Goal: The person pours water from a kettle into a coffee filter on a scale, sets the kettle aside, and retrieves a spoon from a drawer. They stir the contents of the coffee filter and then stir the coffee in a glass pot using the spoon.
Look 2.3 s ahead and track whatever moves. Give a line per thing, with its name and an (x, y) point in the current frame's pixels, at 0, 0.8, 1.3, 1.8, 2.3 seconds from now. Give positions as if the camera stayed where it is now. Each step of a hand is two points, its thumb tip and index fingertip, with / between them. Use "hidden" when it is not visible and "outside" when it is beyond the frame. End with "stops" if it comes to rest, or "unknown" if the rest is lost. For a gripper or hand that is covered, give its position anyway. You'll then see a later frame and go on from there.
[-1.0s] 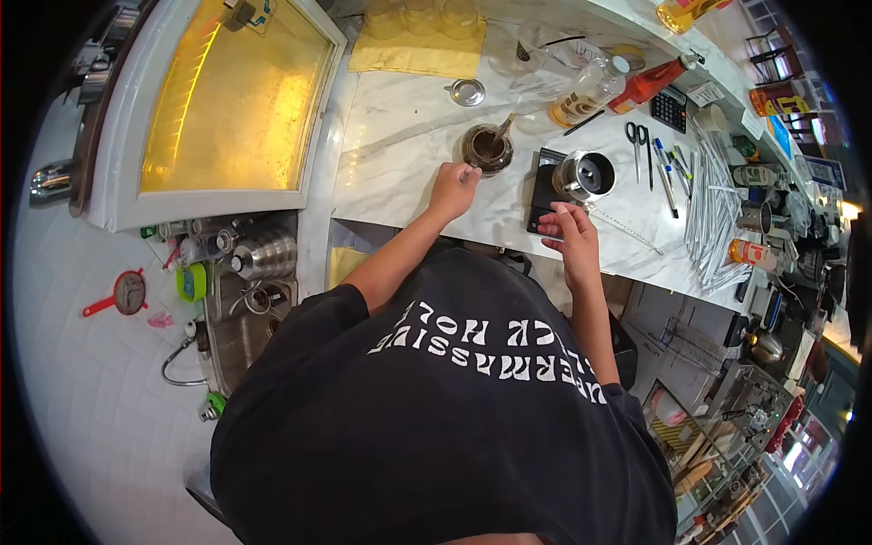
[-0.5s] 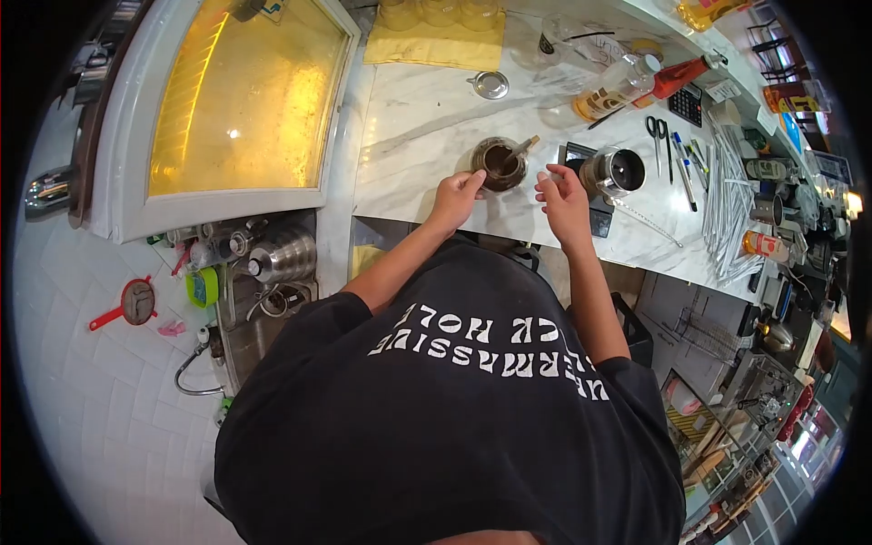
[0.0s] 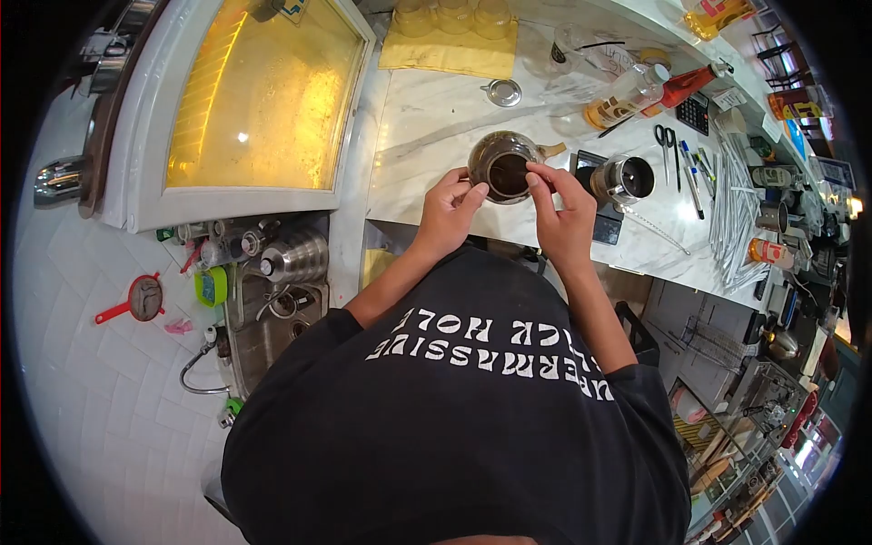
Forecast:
glass coffee pot with spout: (505, 166) (526, 173) (545, 172) (607, 175) (633, 186)
thin metal spoon: (519, 169) (546, 188) (570, 195) (646, 202) (679, 210)
left hand: (481, 188)/(485, 193) (490, 191)/(498, 195) (513, 194)/(501, 221) (579, 202)/(563, 225) (613, 213)/(602, 230)
right hand: (527, 180)/(531, 162) (560, 203)/(564, 189) (584, 210)/(587, 196) (646, 214)/(652, 201) (676, 215)/(678, 204)

